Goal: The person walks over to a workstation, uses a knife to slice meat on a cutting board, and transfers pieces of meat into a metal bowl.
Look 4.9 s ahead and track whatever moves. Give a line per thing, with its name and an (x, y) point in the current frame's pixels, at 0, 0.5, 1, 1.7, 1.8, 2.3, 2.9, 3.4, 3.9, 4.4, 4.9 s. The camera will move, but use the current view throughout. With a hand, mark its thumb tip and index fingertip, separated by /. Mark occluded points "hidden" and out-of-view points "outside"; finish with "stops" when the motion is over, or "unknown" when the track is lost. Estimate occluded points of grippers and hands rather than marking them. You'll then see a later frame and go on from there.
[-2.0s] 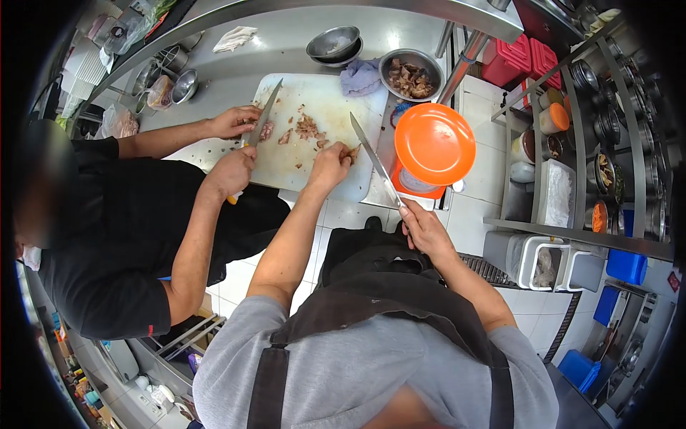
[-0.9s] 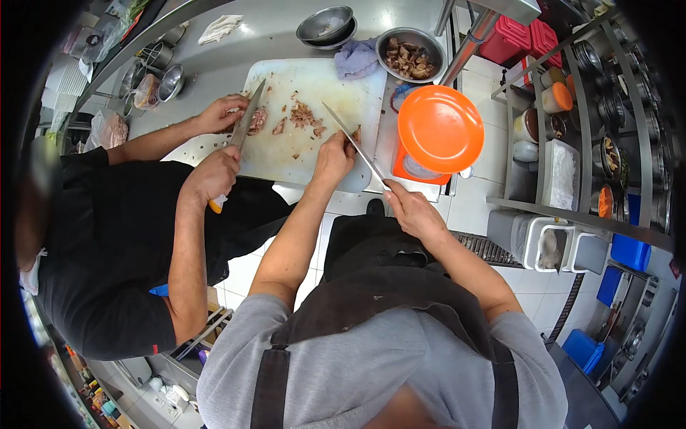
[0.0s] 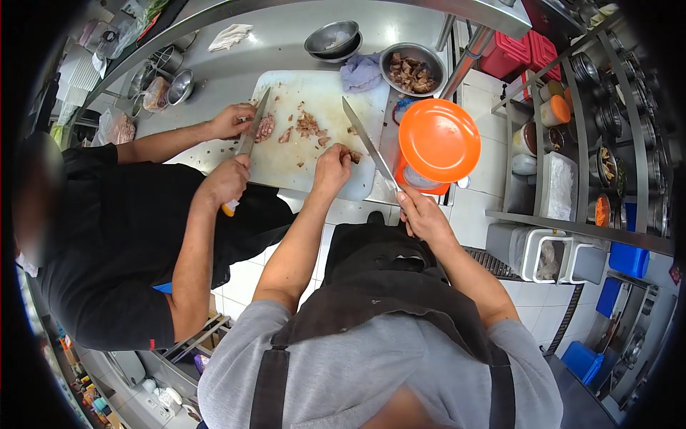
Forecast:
long kitchen knife with white handle: (376, 157) (380, 180) (373, 174) (376, 157) (383, 154) (375, 166) (381, 168) (389, 169) (397, 174) (388, 158) (389, 168)
chunk of cooked brown meat: (353, 157) (353, 156) (350, 155) (338, 148) (340, 149) (361, 161) (319, 164) hidden hidden hidden hidden
left hand: (346, 155)/(345, 150) (350, 161)/(348, 153) (345, 155)/(345, 149) (336, 155)/(331, 144) (338, 152)/(336, 142) (366, 179)/(363, 172) (321, 162)/(317, 160) (394, 43)/(390, 35) (418, 91)/(415, 85) (395, 70)/(395, 69) (412, 66)/(407, 58)
right hand: (399, 195)/(397, 189) (407, 218)/(403, 211) (399, 209)/(399, 204) (402, 203)/(398, 196) (402, 198)/(401, 190) (386, 207)/(391, 194) (395, 213)/(400, 197) (404, 210)/(406, 196) (409, 207)/(409, 192) (408, 207)/(408, 193) (404, 209)/(406, 196)

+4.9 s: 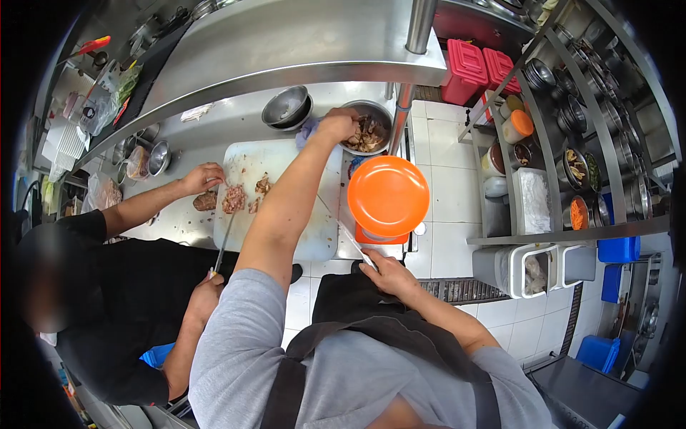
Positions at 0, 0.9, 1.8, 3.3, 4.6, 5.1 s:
left hand: (358, 125)/(354, 116) (347, 117)/(347, 113) (356, 130)/(346, 122) (353, 144)/(356, 140) (353, 117)/(345, 114) (347, 118)/(342, 114)

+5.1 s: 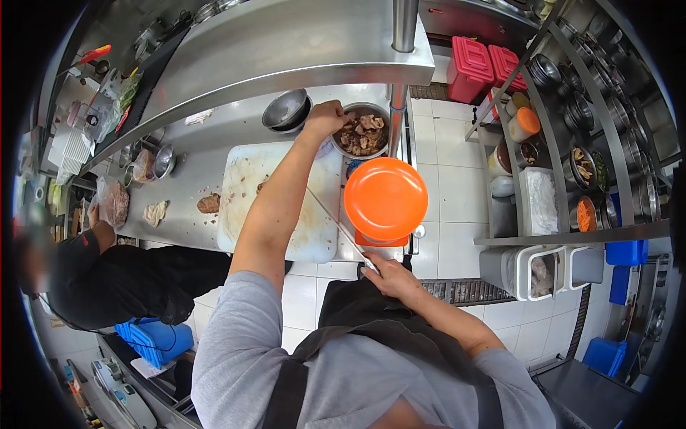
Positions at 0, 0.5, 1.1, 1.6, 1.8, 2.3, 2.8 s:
long kitchen knife with white handle: (344, 232) (342, 231) (351, 238) (342, 229) (342, 233) (341, 235) (320, 217)
left hand: (345, 120)/(340, 116) (326, 136)/(324, 127) (354, 126)/(347, 123) (341, 129)/(336, 129) (340, 121)/(332, 107) (293, 229)/(293, 219) (300, 274)/(296, 264)
right hand: (365, 270)/(368, 258) (362, 271)/(366, 258) (367, 269)/(368, 253) (364, 270)/(366, 256) (362, 272)/(365, 257) (355, 273)/(359, 257) (329, 248)/(335, 237)

